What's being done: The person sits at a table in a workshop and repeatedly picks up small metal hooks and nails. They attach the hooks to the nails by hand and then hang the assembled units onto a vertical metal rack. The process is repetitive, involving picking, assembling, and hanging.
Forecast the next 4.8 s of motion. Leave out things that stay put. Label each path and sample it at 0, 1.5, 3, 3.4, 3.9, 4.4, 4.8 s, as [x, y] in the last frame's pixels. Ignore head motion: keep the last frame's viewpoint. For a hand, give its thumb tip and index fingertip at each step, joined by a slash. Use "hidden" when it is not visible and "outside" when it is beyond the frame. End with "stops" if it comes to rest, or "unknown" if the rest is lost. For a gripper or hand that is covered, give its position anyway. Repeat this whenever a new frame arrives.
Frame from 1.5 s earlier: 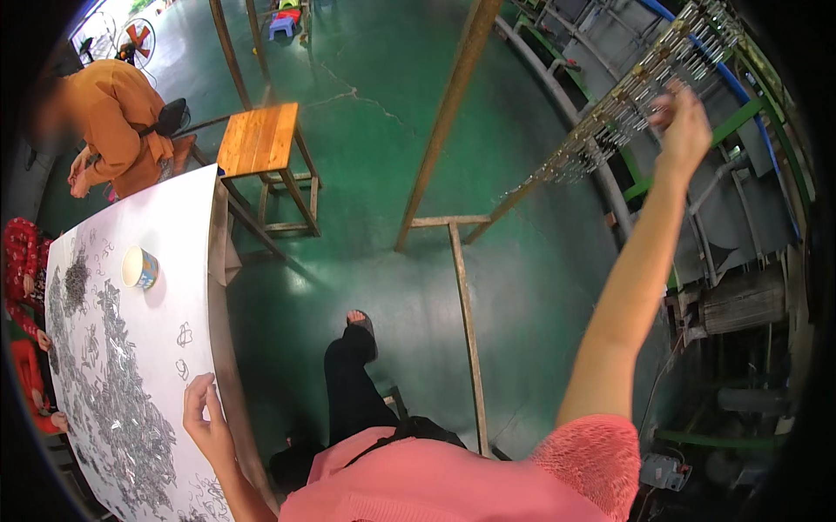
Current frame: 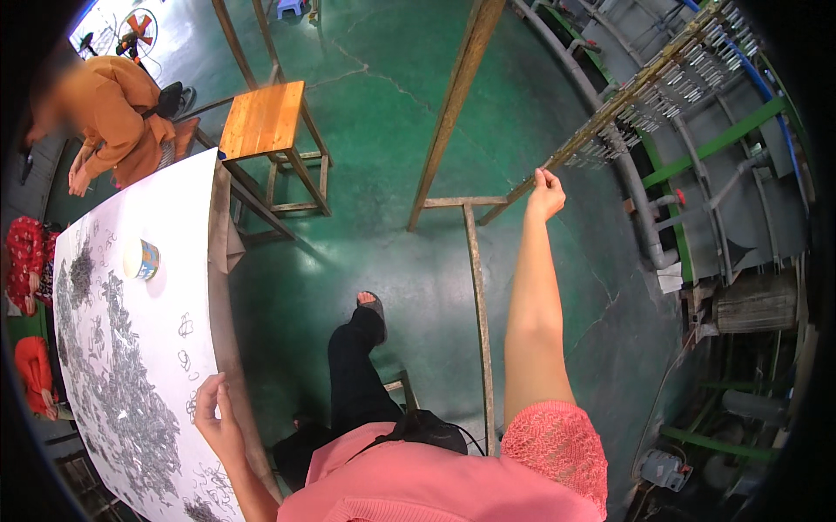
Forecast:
chain of metal clips and hooks: [538, 172] [239, 473] [247, 453] [256, 456] [254, 463] [263, 478] [266, 481]
bunch of loose wire hooks: hidden outside [219, 495] [205, 507] [223, 512] stops
flat silver metal clip: hidden hidden hidden hidden [193, 448] [247, 477] [257, 484]
left hand: [220, 388]/[223, 379] [234, 485]/[227, 480] [227, 435]/[202, 428] [217, 474]/[201, 474] [198, 450]/[194, 451] [255, 482]/[253, 478] [264, 489]/[259, 484]
right hand: [539, 170]/[542, 172] [246, 471]/[245, 464] [252, 449]/[250, 447] [258, 451]/[256, 449] [258, 458]/[255, 457] [266, 475]/[265, 473] [273, 477]/[271, 477]

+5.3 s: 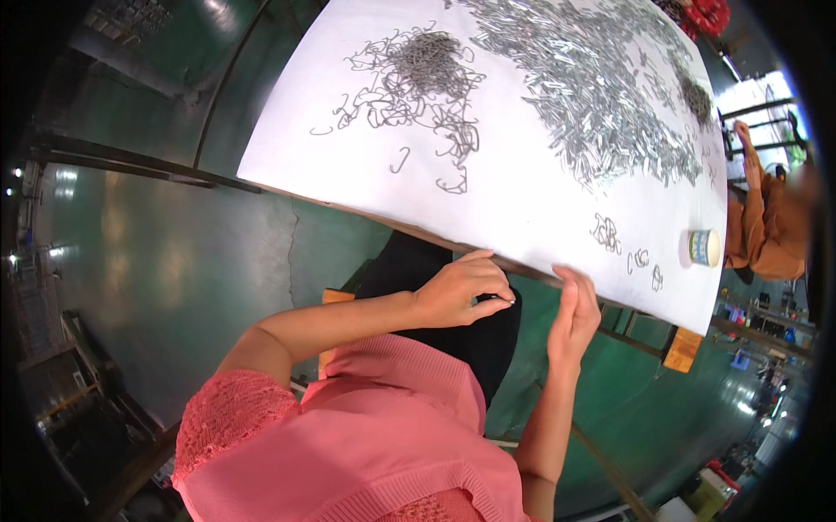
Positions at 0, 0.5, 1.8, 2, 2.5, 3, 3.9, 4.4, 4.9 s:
small wire hook: [400, 159] [399, 171] [505, 161] hidden hidden hidden hidden hidden hidden
small wire hook: hidden hidden hidden hidden hidden [467, 166] [517, 185] [536, 290] [560, 292]
left hand: [504, 309]/[507, 302] [492, 299]/[493, 295] [478, 301]/[483, 296] [488, 302]/[491, 298] [494, 303]/[502, 296] [495, 301]/[496, 296] [504, 293]/[506, 285] [519, 289]/[527, 280] [531, 242]/[542, 227]
right hand: [566, 280]/[561, 267] [409, 168]/[408, 161] [511, 171]/[513, 157] [454, 135]/[455, 121] [418, 139]/[425, 135] [473, 163]/[477, 159] [525, 188]/[519, 195] [548, 292]/[543, 286] [555, 298]/[556, 297]

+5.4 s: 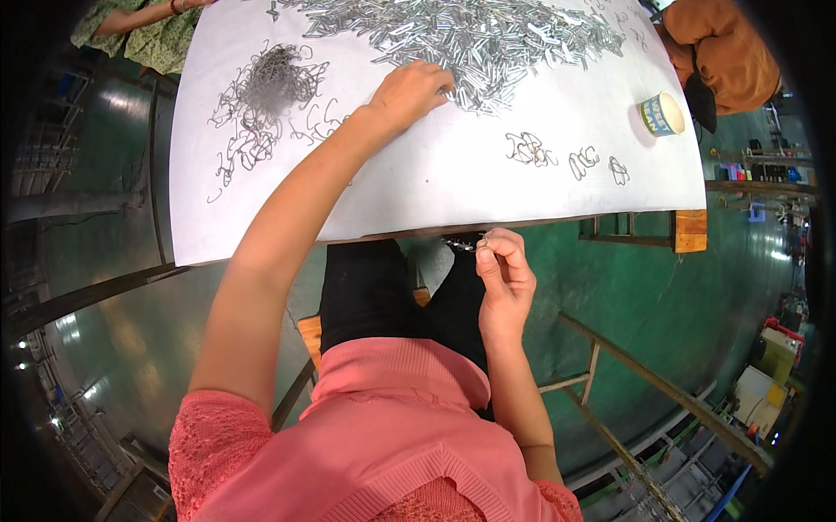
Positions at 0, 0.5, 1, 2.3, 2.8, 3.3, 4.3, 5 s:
chain of metal clips and hooks: [462, 244] [455, 259] [444, 257] hidden hidden hidden hidden hidden
small wire hook: [482, 239] [470, 253] [457, 254] hidden hidden hidden hidden hidden
flat silver metal clip: hidden [442, 86] [457, 216] hidden hidden hidden hidden hidden
left hand: [441, 98]/[445, 89] [430, 94]/[432, 88] [451, 224]/[448, 219] [439, 273]/[437, 268] [436, 276]/[432, 270] [433, 276]/[430, 270] stops
right hand: [477, 251]/[479, 247] [465, 263]/[467, 262] [455, 264]/[456, 260] [391, 136]/[378, 123] [387, 133]/[375, 124] [403, 129]/[397, 125] [356, 186]/[348, 178] [373, 168]/[368, 157]

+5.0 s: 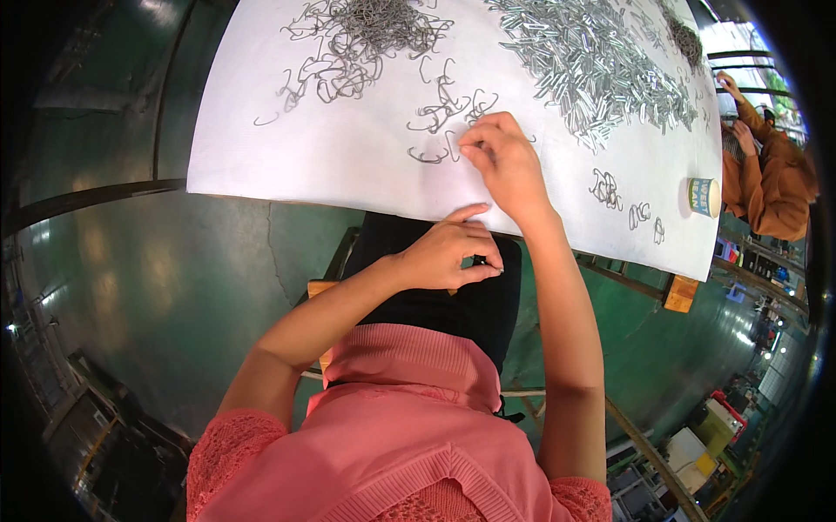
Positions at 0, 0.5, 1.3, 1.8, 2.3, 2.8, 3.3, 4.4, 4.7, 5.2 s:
chain of metal clips and hooks: hidden [501, 271] [499, 263] [501, 266] [497, 264] [507, 257] [516, 265] [518, 272] stops
small wire hook: [452, 145] [451, 148] [530, 186] [529, 193] [521, 225] [532, 255] [535, 266] hidden hidden hidden
flat silver metal clip: hidden hidden hidden hidden hidden hidden hidden [577, 109] [527, 136] [534, 225]
left hand: [492, 275]/[491, 270] [495, 274]/[494, 271] [495, 267]/[497, 264] [494, 271]/[498, 266] [490, 268]/[493, 263] [500, 263]/[505, 254] [503, 266]/[516, 246] [572, 109]/[572, 101] [530, 134]/[524, 130] [530, 230]/[529, 220]
right hand: [467, 151]/[466, 138] [467, 160]/[473, 151] [512, 208]/[517, 200] [524, 216]/[531, 197] [518, 235]/[522, 229] [534, 261]/[531, 254] [531, 271]/[527, 265] [523, 285]/[523, 280] [517, 284]/[515, 280] [516, 282]/[514, 278]

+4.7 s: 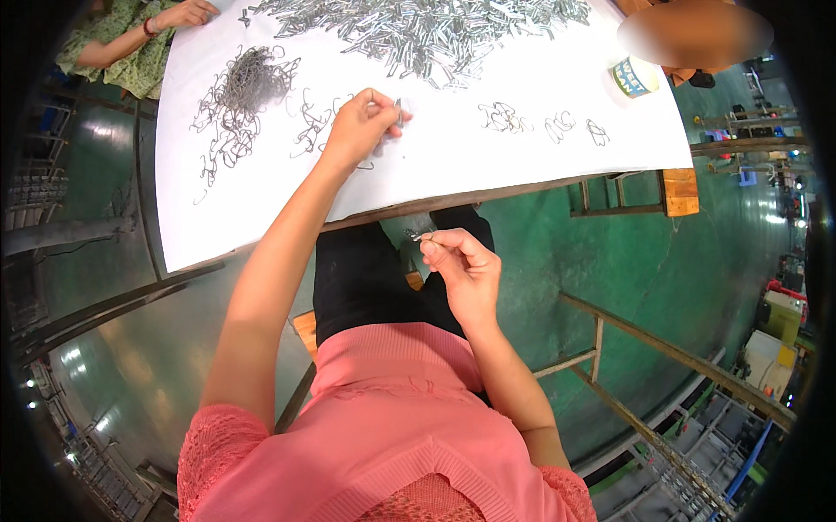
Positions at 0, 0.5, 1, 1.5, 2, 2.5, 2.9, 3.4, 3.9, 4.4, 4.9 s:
chain of metal clips and hooks: [418, 236] [420, 236] [424, 237] [429, 237] [419, 237] [409, 250] hidden hidden hidden [412, 258] hidden
flat silver metal clip: [398, 112] [429, 184] [428, 215] [429, 231] hidden hidden hidden hidden hidden hidden hidden
left hand: [399, 109]/[395, 109] [425, 190]/[424, 182] [422, 225]/[423, 217] [419, 240]/[420, 228] [413, 247]/[413, 234] [407, 255]/[406, 247] [419, 260]/[417, 249] [417, 260]/[414, 251] [413, 262]/[409, 254] [410, 261]/[411, 253] [417, 257]/[417, 248]
right hand: [427, 243]/[425, 240] [426, 242]/[424, 239] [426, 244]/[426, 242] [424, 247]/[424, 245] [448, 229]/[451, 213] [404, 112]/[393, 104] [363, 118]/[329, 117] [330, 146]/[320, 129] [323, 153]/[321, 136] [464, 101]/[465, 94] [429, 114]/[426, 104]

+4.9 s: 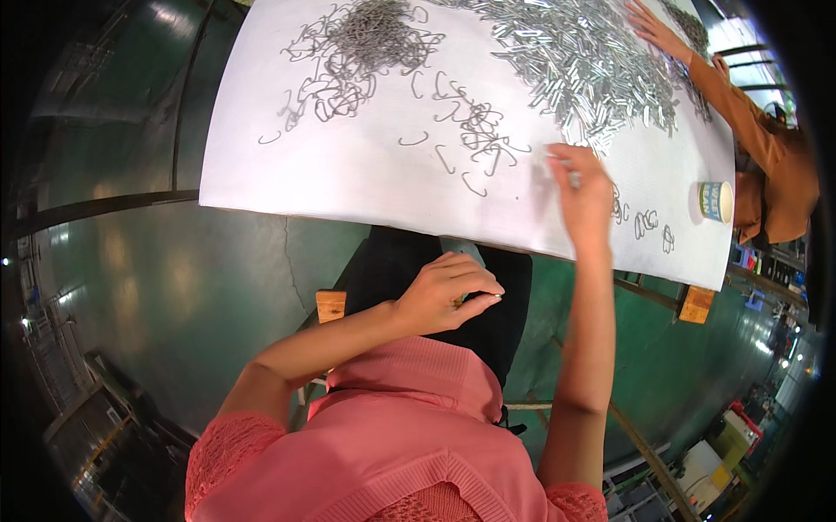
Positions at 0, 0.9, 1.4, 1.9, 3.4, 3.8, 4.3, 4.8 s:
small wire hook: [413, 141] [430, 141] hidden hidden hidden hidden hidden hidden
small wire hook: [269, 140] [269, 140] [269, 140] [269, 140] [320, 133] [320, 135] [519, 258] [538, 278]
left hand: [491, 299]/[497, 292] [490, 288]/[493, 280] [488, 275]/[491, 267] [491, 267]/[490, 261] [486, 279]/[490, 261] [481, 278]/[489, 257] [497, 281]/[501, 272] [517, 282]/[528, 258]
right hand: [555, 164]/[556, 153] [446, 147]/[450, 141] [587, 166]/[588, 151] [349, 144]/[332, 110] [344, 140]/[344, 129] [337, 136]/[341, 132] [519, 253]/[514, 249] [538, 280]/[533, 277]

